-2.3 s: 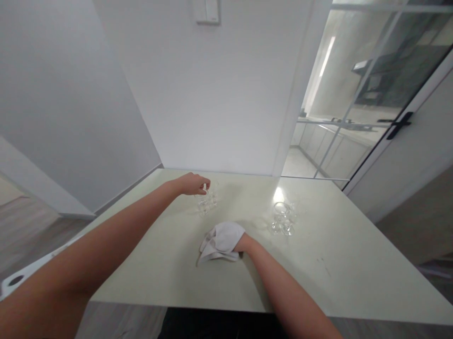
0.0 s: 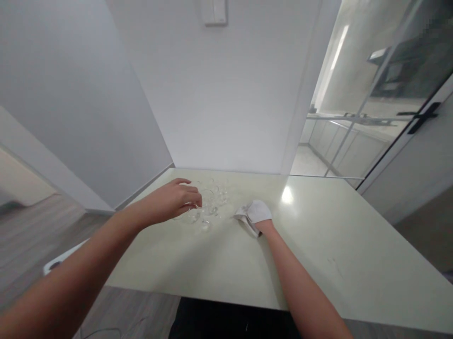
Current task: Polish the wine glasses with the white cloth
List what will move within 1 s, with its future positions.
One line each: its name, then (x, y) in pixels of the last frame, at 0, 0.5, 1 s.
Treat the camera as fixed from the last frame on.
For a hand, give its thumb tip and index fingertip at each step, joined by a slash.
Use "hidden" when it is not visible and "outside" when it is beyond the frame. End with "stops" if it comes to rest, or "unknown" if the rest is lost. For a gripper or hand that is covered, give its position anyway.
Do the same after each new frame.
left hand: (195, 205)/(198, 211) (201, 214)/(204, 218) (207, 209)/(209, 209)

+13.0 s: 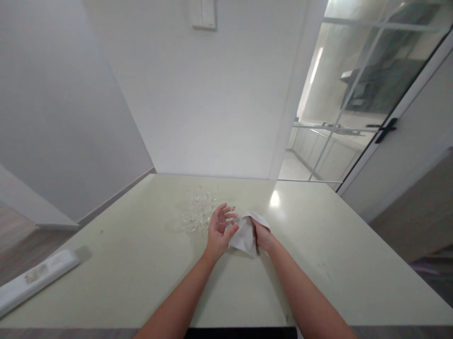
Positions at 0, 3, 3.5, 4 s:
clear wine glass: (237, 224) (276, 205) stops
clear wine glass: hidden (204, 219) (233, 231) (244, 222)
left hand: (238, 226)/(226, 206) (214, 218)/(218, 209) (233, 243)/(245, 241) (234, 232)/(232, 214)

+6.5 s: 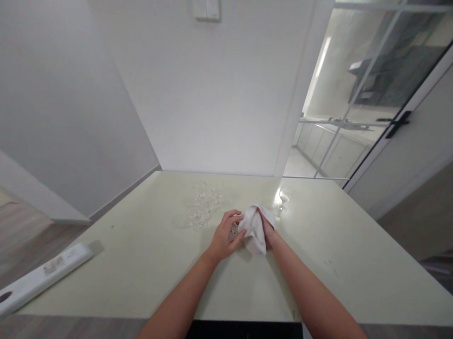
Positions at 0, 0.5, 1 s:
left hand: (243, 232)/(243, 220) (230, 213)/(233, 216) (225, 212)/(227, 216)

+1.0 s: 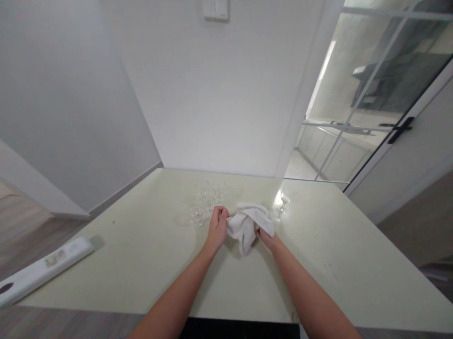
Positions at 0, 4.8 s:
clear wine glass: (241, 219) (248, 228)

